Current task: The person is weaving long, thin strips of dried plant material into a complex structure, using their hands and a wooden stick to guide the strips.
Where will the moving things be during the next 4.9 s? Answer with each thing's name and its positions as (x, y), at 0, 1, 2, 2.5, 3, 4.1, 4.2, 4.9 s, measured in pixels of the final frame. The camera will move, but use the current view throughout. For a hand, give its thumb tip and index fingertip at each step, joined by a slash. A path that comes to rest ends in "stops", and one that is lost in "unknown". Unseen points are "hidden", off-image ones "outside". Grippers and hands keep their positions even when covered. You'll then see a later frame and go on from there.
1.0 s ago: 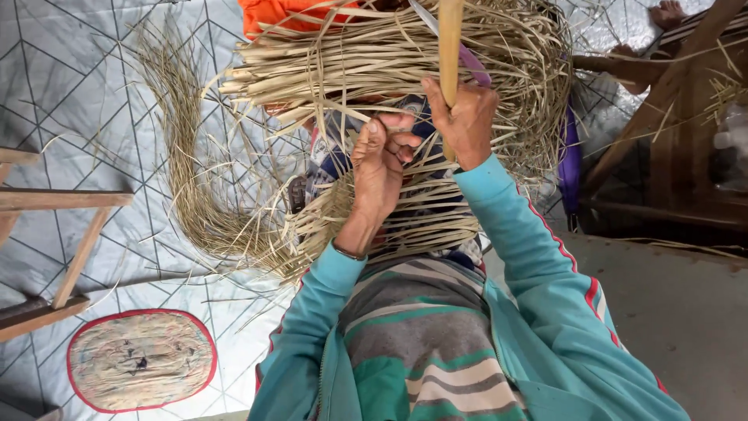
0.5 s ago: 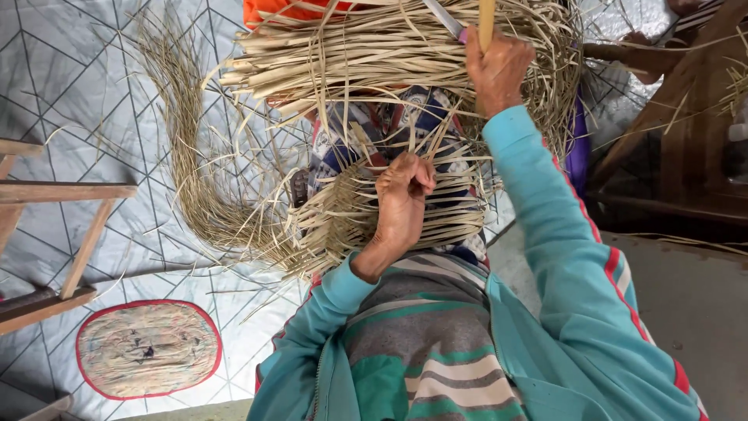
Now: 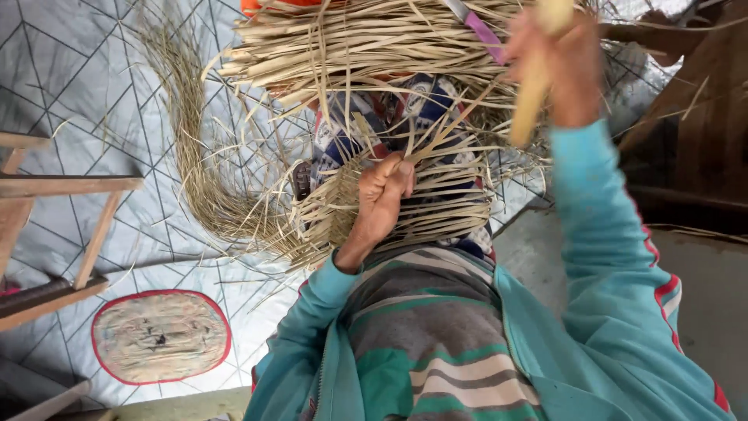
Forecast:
wooden stick: (538, 64) (490, 24) (409, 50) (507, 11) (429, 111) (448, 88) (430, 95) (442, 106)
long dried leaf strip: (456, 120) (444, 132) (385, 137) (445, 130) (420, 151) (379, 124) (382, 132) (423, 138)
left hand: (405, 166)/(415, 179) (404, 195)/(411, 211) (376, 149)/(382, 172) (394, 172)/(396, 196) (418, 166)/(423, 192) (421, 182)/(423, 198) (432, 180)/(427, 207) (301, 180)/(316, 176)
right hand: (539, 23)/(538, 3) (490, 19)/(499, 38) (406, 72)/(426, 107) outside/(505, 32) (420, 131)/(435, 142) (431, 98)/(432, 123) (417, 117)/(423, 141) unknown

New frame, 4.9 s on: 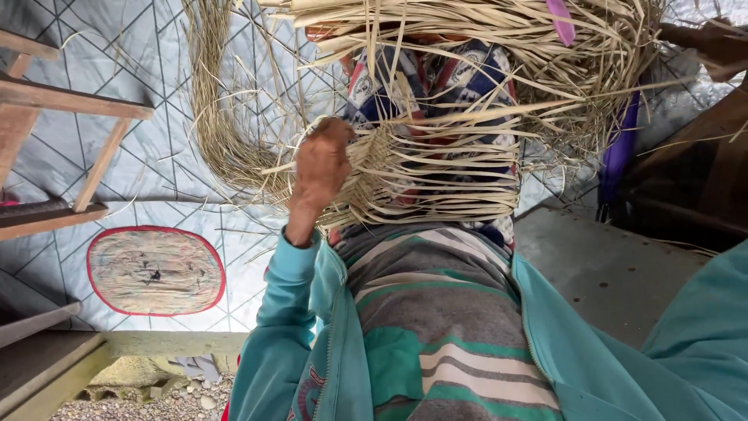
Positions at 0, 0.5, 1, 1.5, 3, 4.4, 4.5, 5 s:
wooden stick: (518, 79) (520, 89) (521, 57) (615, 45) (596, 32) (683, 55) (639, 56) outside
long dried leaf strip: (479, 115) (460, 123) (546, 118) (480, 129) (383, 97) outside outside outside
left hand: (339, 136)/(356, 135) (436, 136)/(439, 147) (473, 135)/(475, 142) (396, 181)/(405, 171) (261, 67)/(247, 24) unknown

